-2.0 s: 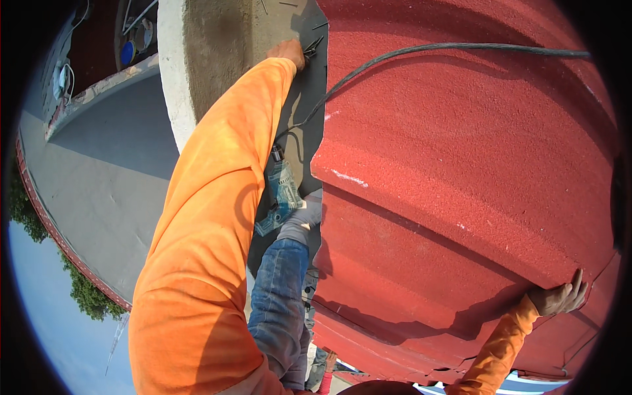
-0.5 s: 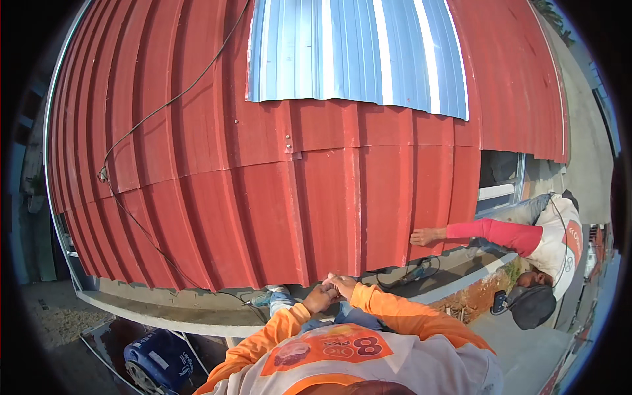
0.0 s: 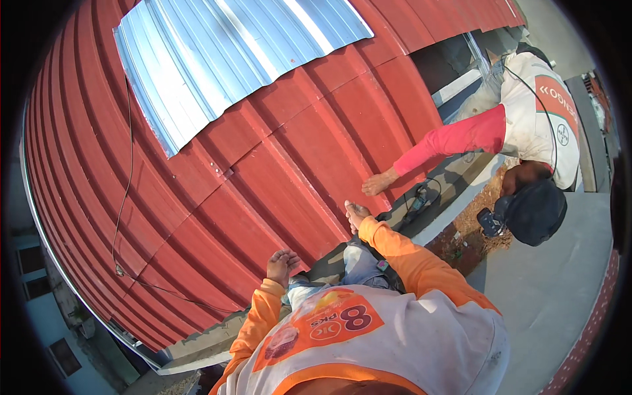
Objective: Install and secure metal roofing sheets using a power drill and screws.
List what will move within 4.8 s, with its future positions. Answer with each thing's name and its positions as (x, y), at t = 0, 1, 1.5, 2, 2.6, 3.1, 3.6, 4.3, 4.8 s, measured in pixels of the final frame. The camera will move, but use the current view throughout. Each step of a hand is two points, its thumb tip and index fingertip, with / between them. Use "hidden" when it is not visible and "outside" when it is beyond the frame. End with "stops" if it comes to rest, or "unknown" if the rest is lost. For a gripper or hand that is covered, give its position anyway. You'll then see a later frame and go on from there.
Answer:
left hand: (287, 254)/(291, 251) (265, 287)/(266, 289) (246, 251)/(247, 257) (261, 256)/(259, 261) (316, 239)/(317, 240) (371, 257)/(371, 259) (346, 267)/(349, 268) (302, 313)/(303, 318) (316, 318)/(317, 317)
right hand: (346, 200)/(349, 214) (380, 214)/(386, 217) (404, 269)/(408, 273) (403, 278)/(410, 278) (398, 233)/(395, 240) (375, 252)/(375, 255) (351, 269)/(354, 268) (389, 240)/(393, 242) (390, 237)/(391, 237)

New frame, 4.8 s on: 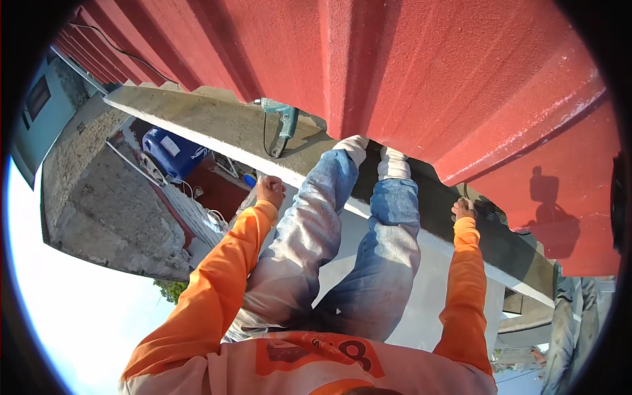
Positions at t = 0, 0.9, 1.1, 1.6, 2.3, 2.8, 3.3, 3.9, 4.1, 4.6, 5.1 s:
teal corded power drill: (282, 117) (269, 118) (230, 149) (172, 222) (169, 245) (138, 194) (224, 217) (262, 182) (266, 187) (271, 191) (268, 195)
handful of dark roofing screws: hidden hidden hidden hidden (171, 48) (170, 25) (297, 90) (327, 86) (330, 88) hidden hidden
left hand: (276, 184)/(280, 182) (269, 148)/(265, 141) (228, 190)/(225, 181) (183, 281)/(197, 255) (163, 15)/(183, 6) outside (321, 75)/(320, 95) (333, 82)/(331, 100) (336, 81)/(334, 101) (250, 131)/(259, 126) (208, 178)/(214, 172)
right hand: (460, 198)/(460, 196) (396, 199)/(398, 192) (281, 194)/(296, 182) (210, 257)/(212, 209) (175, 284)/(214, 236) (125, 232)/(159, 205) (184, 231)/(238, 227) (226, 191)/(277, 197) (230, 192)/(281, 200) (243, 192)/(288, 193) (261, 199)/(298, 193)

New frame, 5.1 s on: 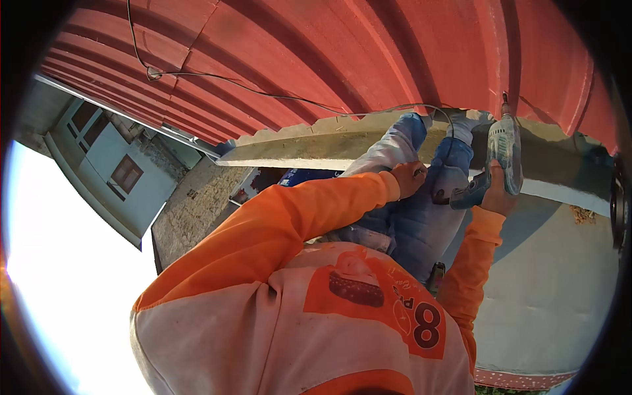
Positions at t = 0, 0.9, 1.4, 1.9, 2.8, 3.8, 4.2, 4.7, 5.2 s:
teal corded power drill: (504, 153) (505, 157) (495, 147) (499, 154) (502, 153) (499, 144) (497, 139) (497, 132) (500, 139)
left hand: (424, 175)/(424, 171) (500, 85)/(512, 81) (486, 68)/(491, 70) (493, 69)/(500, 67) (492, 71)/(501, 69) (514, 117)/(506, 130) (510, 111)/(504, 123) (510, 105)/(505, 118) (516, 107)/(511, 122)
right hand: (495, 162)/(509, 156) (488, 166)/(513, 166) (477, 154)/(501, 155) (480, 162)/(501, 160) (483, 164)/(505, 161) (485, 150)/(512, 151) (486, 144)/(512, 146) (482, 139)/(511, 138) (504, 165)/(504, 135)

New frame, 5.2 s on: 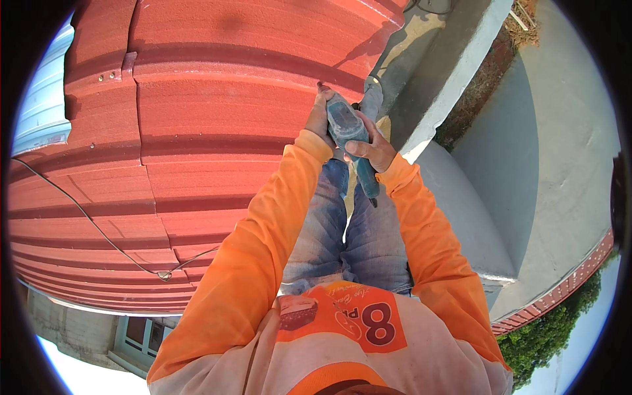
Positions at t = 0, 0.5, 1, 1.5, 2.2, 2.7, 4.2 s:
teal corded power drill: (346, 123) (343, 125) (356, 144) (392, 163) (402, 174) (400, 177) (404, 121)
left hand: (328, 89)/(342, 99) (328, 89)/(341, 99) (340, 102)/(354, 113) (357, 102)/(369, 113) (360, 110)/(369, 111) (371, 121)/(377, 124) (360, 112)/(364, 112)
right hand: (346, 143)/(352, 113) (335, 154)/(360, 113) (344, 176)/(368, 130) (384, 191)/(389, 170) (400, 201)/(398, 183) (400, 199)/(397, 184) (410, 132)/(403, 124)

